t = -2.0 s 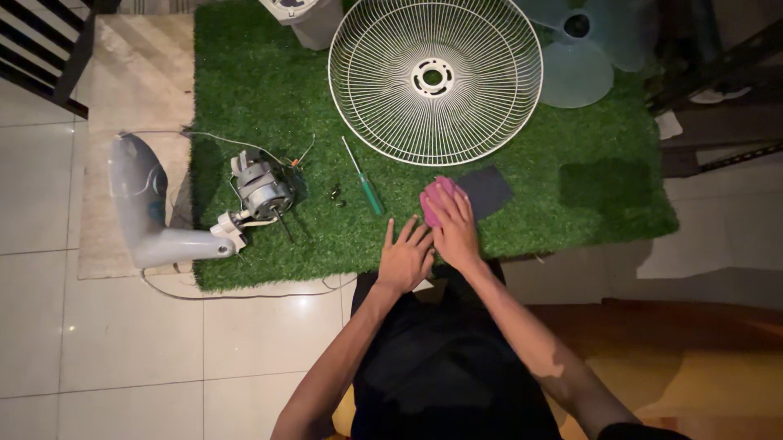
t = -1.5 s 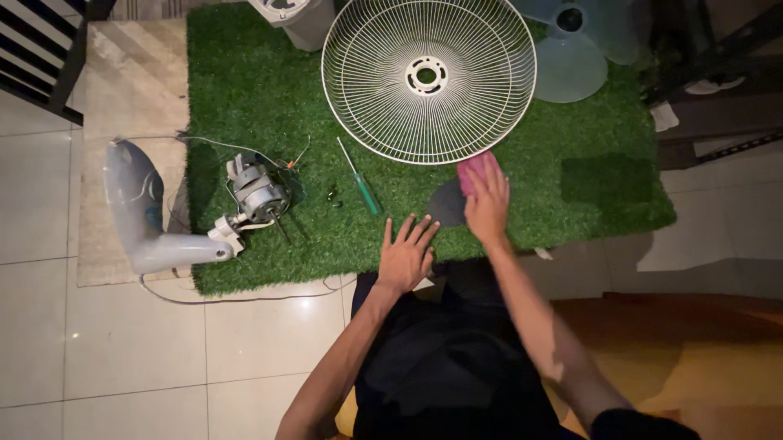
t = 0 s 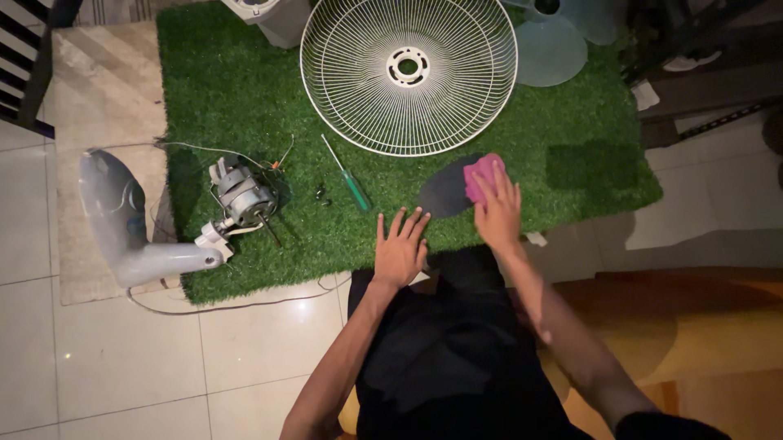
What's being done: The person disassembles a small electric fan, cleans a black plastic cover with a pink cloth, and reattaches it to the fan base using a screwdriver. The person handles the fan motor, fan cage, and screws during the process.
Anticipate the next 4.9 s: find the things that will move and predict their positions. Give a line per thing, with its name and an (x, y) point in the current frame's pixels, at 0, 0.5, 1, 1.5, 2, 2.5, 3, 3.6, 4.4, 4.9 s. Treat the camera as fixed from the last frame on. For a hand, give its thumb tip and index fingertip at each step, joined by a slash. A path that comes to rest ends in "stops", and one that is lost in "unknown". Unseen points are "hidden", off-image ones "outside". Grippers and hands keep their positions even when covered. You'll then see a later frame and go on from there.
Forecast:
pink cloth: (483, 177) (460, 214) (433, 204) (467, 193) (452, 188) (430, 200) (470, 165) (455, 171) (469, 177) (465, 185)
left hand: (423, 244)/(427, 214) (421, 246)/(414, 205) (416, 244)/(389, 199) (416, 245)/(395, 200) (419, 243)/(399, 201) (418, 241)/(396, 200) (419, 242)/(403, 201) (421, 241)/(413, 203) (422, 248)/(427, 212) (421, 248)/(426, 213)
right hand: (481, 201)/(476, 174) (468, 240)/(452, 216) (437, 231)/(418, 207) (465, 217)/(453, 191) (455, 210)/(440, 188) (427, 224)/(416, 200) (463, 188)/(459, 160) (466, 186)/(442, 169) (476, 203)/(460, 173) (464, 209)/(455, 182)

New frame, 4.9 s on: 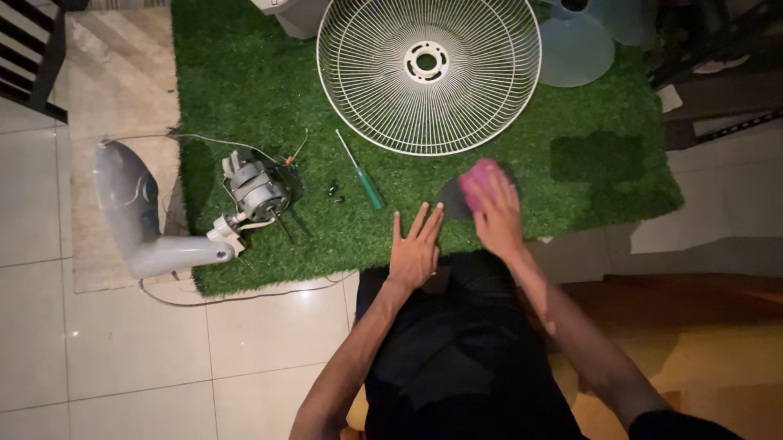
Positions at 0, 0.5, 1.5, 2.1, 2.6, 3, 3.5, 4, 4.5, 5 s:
pink cloth: (481, 183) (511, 190) (523, 212) (538, 203) (556, 201) (553, 201) (532, 189) (501, 172) (492, 173) (485, 167)
black plastic cover: (465, 194) (465, 194) (465, 194) (511, 187) (521, 178) (511, 177) (505, 174) (495, 173) (487, 177) (489, 178)
left hand: (434, 247)/(441, 211) (438, 247)/(443, 215) (458, 230)/(458, 197) (464, 227)/(461, 190) (468, 202)/(468, 197) (463, 189)/(457, 191) (462, 209)/(447, 172) (455, 221)/(456, 196) (457, 234)/(458, 201) (457, 235)/(456, 200)
right hand: (479, 208)/(471, 180) (502, 213)/(504, 186) (559, 206)/(528, 192) (552, 204)/(547, 190) (564, 203)/(566, 183) (570, 199)/(569, 182) (553, 196)/(556, 172) (499, 195)/(504, 165) (487, 196)/(488, 173) (492, 195)/(487, 172)

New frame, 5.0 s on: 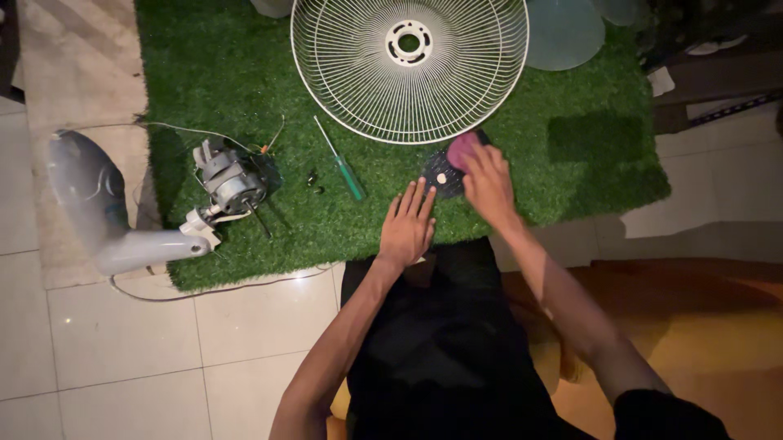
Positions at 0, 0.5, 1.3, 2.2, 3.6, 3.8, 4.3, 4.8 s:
pink cloth: (462, 150) (462, 144) (472, 128) (476, 139) (477, 165) (457, 179) (436, 177) (439, 159)
left hand: (432, 222)/(431, 186) (432, 220)/(433, 186) (431, 219)/(435, 185) (433, 222)/(438, 188) (441, 228)/(419, 174) (437, 224)/(400, 166) (431, 222)/(402, 167) (429, 224)/(413, 176)
right hand: (469, 180)/(465, 156) (462, 162)/(462, 147) (473, 146)/(473, 126) (479, 160)/(473, 144) (475, 193)/(475, 169) (459, 206)/(454, 185) (440, 195)/(433, 182) (443, 187)/(437, 164)

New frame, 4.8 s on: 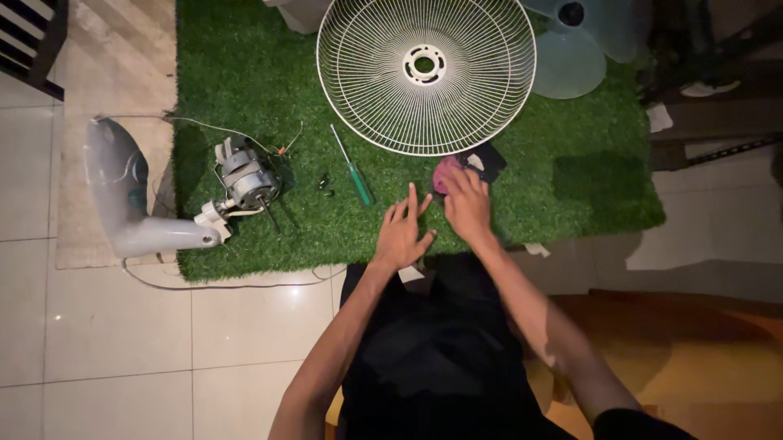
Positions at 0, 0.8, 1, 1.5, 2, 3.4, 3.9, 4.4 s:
pink cloth: (447, 174) (465, 164) (447, 175) (441, 173) (438, 181) (480, 150) (440, 186) (475, 158)
left hand: (434, 234)/(421, 187) (431, 234)/(415, 186) (432, 235)/(394, 180) (427, 222)/(386, 178) (426, 220)/(383, 179) (423, 223)/(423, 184) (424, 226)/(428, 195) (424, 228)/(429, 195)
right hand: (449, 200)/(444, 178) (463, 184)/(461, 163) (450, 202)/(443, 177) (452, 192)/(439, 177) (440, 211)/(430, 184) (486, 172)/(475, 151) (445, 215)/(437, 189) (471, 189)/(470, 160)

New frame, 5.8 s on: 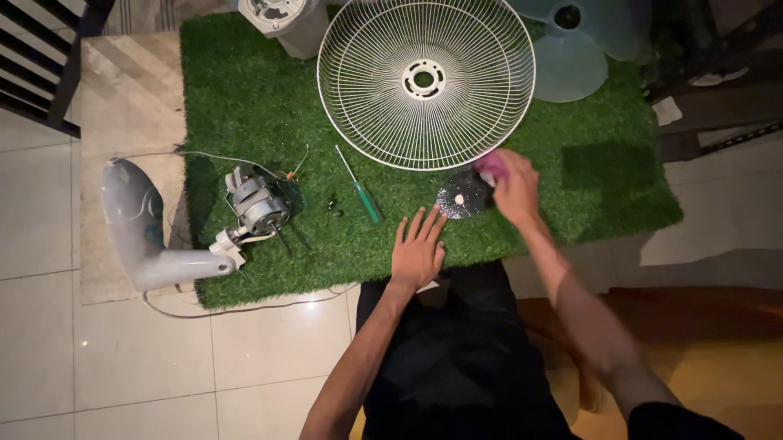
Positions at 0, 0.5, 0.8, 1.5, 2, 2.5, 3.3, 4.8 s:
pink cloth: (492, 166) (443, 193) (461, 189) (452, 205) (502, 172) (465, 202) (434, 205) (462, 190)
black plastic cover: (466, 192) (466, 192) (466, 192) (466, 192) (466, 192) (466, 192) (459, 192) (441, 199)
left hand: (440, 244)/(444, 211) (441, 245)/(441, 217) (441, 242)/(444, 210) (442, 242)/(442, 215) (444, 243)/(447, 211) (444, 244)/(444, 208) (429, 238)/(414, 201) (422, 219)/(415, 201)
right hand: (506, 175)/(498, 148) (453, 216)/(445, 187) (475, 201)/(460, 178) (466, 228)/(456, 201) (508, 194)/(506, 164) (475, 211)/(470, 188) (442, 231)/(438, 200) (477, 207)/(461, 181)

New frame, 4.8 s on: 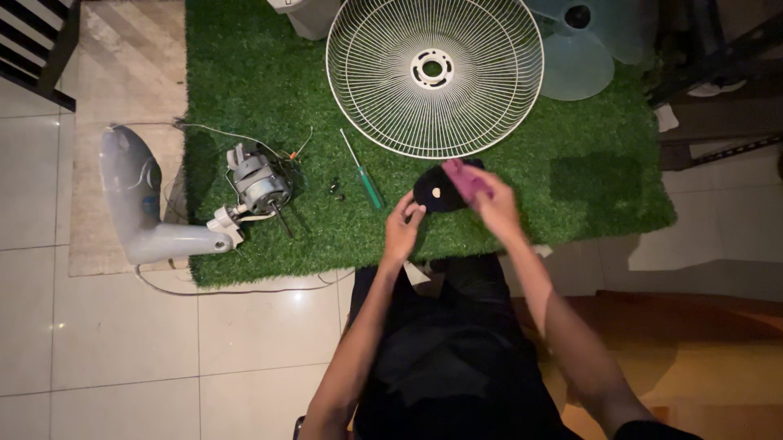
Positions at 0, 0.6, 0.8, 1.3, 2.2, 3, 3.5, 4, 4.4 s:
pink cloth: (466, 181) (423, 188) (414, 193) (481, 170) (478, 169) (486, 179) (426, 208) (471, 178) (411, 202)
black plastic cover: (445, 187) (461, 182) (461, 184) (452, 191) (450, 191) (447, 190) (452, 190) (447, 194) (429, 196)
left hand: (423, 208)/(418, 190) (420, 214)/(420, 201) (418, 215)/(419, 205) (422, 213)/(419, 195) (422, 212)/(419, 197) (418, 210)/(417, 199) (413, 211)/(412, 198) (415, 209)/(421, 199) (411, 223)/(420, 211)
right hand: (480, 198)/(466, 171) (436, 212)/(420, 187) (433, 209)/(412, 189) (497, 187)/(483, 162) (492, 188)/(481, 161) (495, 201)/(484, 172) (439, 228)/(426, 206) (483, 194)/(472, 169) (426, 223)/(412, 200)

